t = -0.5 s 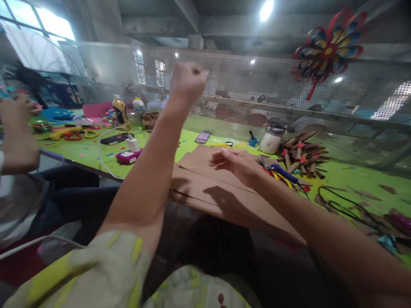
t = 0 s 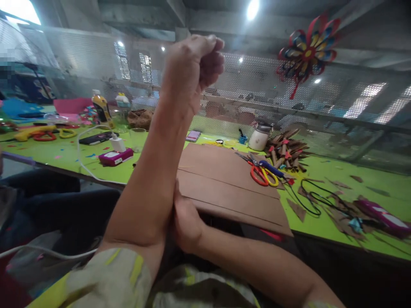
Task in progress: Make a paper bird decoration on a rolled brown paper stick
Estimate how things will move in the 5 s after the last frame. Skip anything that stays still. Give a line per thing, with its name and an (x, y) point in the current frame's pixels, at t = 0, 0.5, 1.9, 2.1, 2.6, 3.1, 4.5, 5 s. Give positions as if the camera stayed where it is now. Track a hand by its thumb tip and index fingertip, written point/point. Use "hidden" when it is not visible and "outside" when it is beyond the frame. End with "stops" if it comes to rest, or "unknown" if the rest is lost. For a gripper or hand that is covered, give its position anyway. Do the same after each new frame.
small light blue paper: hidden hidden hidden hidden (193, 202) hidden (200, 201) (205, 199)
stack of brown paper sheets: (225, 187) (225, 187) (217, 179) (218, 181) (213, 172) (214, 179) (213, 166) (216, 173)
left hand: (212, 47)/(222, 50) (224, 58)/(230, 65) unknown

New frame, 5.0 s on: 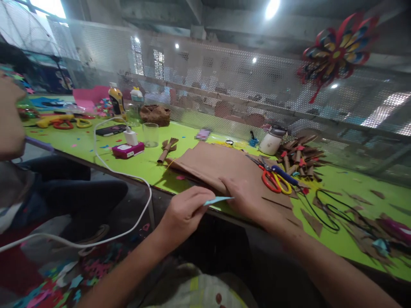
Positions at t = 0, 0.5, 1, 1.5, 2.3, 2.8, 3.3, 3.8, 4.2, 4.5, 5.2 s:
small light blue paper: (218, 200) (244, 143) (245, 141) (242, 148) (249, 151) (247, 152) stops
stack of brown paper sheets: (226, 174) (233, 189) stops
left hand: (207, 203)/(216, 200) (242, 146)/(241, 141) (247, 135)/(247, 143) (244, 151)/(248, 151) (254, 156)/(257, 160) (251, 155)/(253, 160) (251, 157)/(250, 162) (250, 156)/(250, 160) (249, 157)/(247, 160) (244, 156)/(243, 158) (246, 156)/(243, 158)
right hand: (227, 194)/(220, 185) (248, 169)/(247, 174) (254, 145)/(248, 144) (248, 156)/(246, 154) (251, 154)/(252, 156) (253, 154)/(247, 153) (250, 156)/(250, 158) (251, 156)/(250, 160) stops

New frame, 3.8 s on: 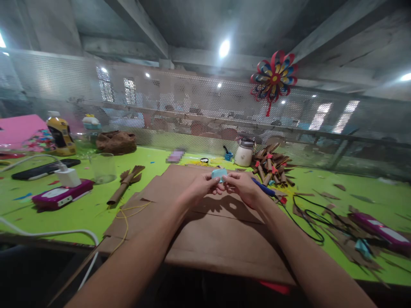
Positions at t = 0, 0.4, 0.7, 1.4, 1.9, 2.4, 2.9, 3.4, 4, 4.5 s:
left hand: (223, 178)/(224, 182) (222, 180)/(222, 182) (218, 179)/(217, 181) (220, 179)/(217, 181) (218, 176)/(220, 179) (217, 180)/(217, 181) (218, 178)/(218, 182) (215, 176)/(213, 177) (224, 181)/(223, 182) (225, 185)/(226, 178)
right hand: (223, 178)/(224, 183) (221, 180)/(226, 185) (220, 178)/(225, 183) (223, 176)/(223, 183) (221, 175)/(225, 184) (220, 175)/(223, 184) (218, 178)/(222, 185) (228, 171)/(227, 167) (228, 184)/(225, 182) (227, 184)/(224, 183)

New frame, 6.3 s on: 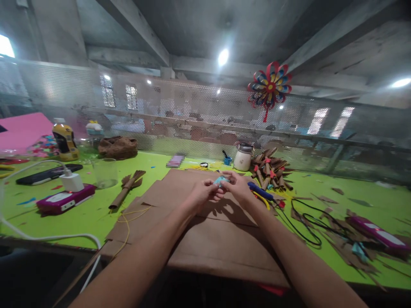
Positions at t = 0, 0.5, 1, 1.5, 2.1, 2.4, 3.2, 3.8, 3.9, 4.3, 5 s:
left hand: (222, 184)/(221, 188) (222, 183)/(221, 187) (222, 184)/(222, 189) (222, 184)/(219, 188) (221, 184)/(217, 186) (223, 188)/(222, 189) (229, 190)/(229, 193) (229, 189)/(228, 193) (229, 190)/(227, 193) (227, 188)/(224, 192) (227, 187)/(223, 192)
right hand: (221, 182)/(221, 177) (220, 182)/(223, 187) (221, 182)/(225, 187) (220, 183)/(221, 187) (229, 178)/(226, 172) (231, 188)/(225, 183) (229, 184)/(230, 183) (225, 184)/(229, 181) (225, 184)/(228, 181) (223, 183)/(223, 178) (223, 181)/(229, 186)

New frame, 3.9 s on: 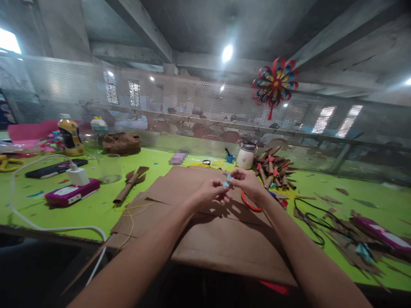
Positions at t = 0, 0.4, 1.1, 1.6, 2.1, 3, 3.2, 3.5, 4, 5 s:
left hand: (231, 187)/(229, 190) (230, 185)/(226, 189) (230, 184)/(226, 189) (224, 179)/(223, 182) (225, 180)/(222, 183) (223, 179)/(221, 182) (222, 180)/(221, 181) (221, 176)/(223, 183) (225, 179)/(222, 184) (228, 185)/(223, 191)
right hand: (227, 181)/(230, 178) (226, 180)/(225, 176) (226, 178)/(232, 183) (227, 181)/(229, 185) (226, 181)/(223, 177) (225, 180)/(223, 178) (225, 181)/(224, 178) (224, 182)/(222, 180) (225, 181)/(223, 179) (224, 183)/(229, 187)

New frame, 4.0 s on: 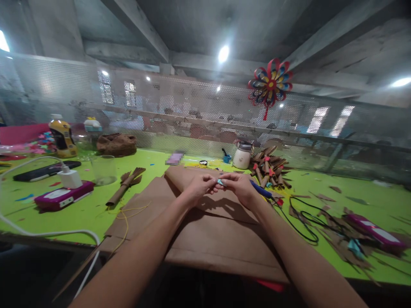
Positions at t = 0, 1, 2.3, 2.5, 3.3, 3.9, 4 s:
small light blue paper: (220, 182) (223, 183) (206, 172) (200, 168) (201, 172) (197, 163) (197, 163)
scissors with red and yellow handles: (246, 201) (246, 201) (246, 201) (246, 201) (242, 192) (221, 184) (223, 187)
left hand: (221, 179)/(219, 185) (224, 186)/(220, 192) (211, 177)/(208, 179) (206, 173)/(203, 175) (205, 177)/(203, 178) (200, 168)/(200, 170) (200, 167)/(199, 170)
right hand: (222, 182)/(219, 180) (220, 183)/(225, 188) (239, 163)/(241, 169) (246, 176)/(253, 180) (249, 199)/(251, 190) (225, 195)/(220, 182) (222, 194)/(218, 183)

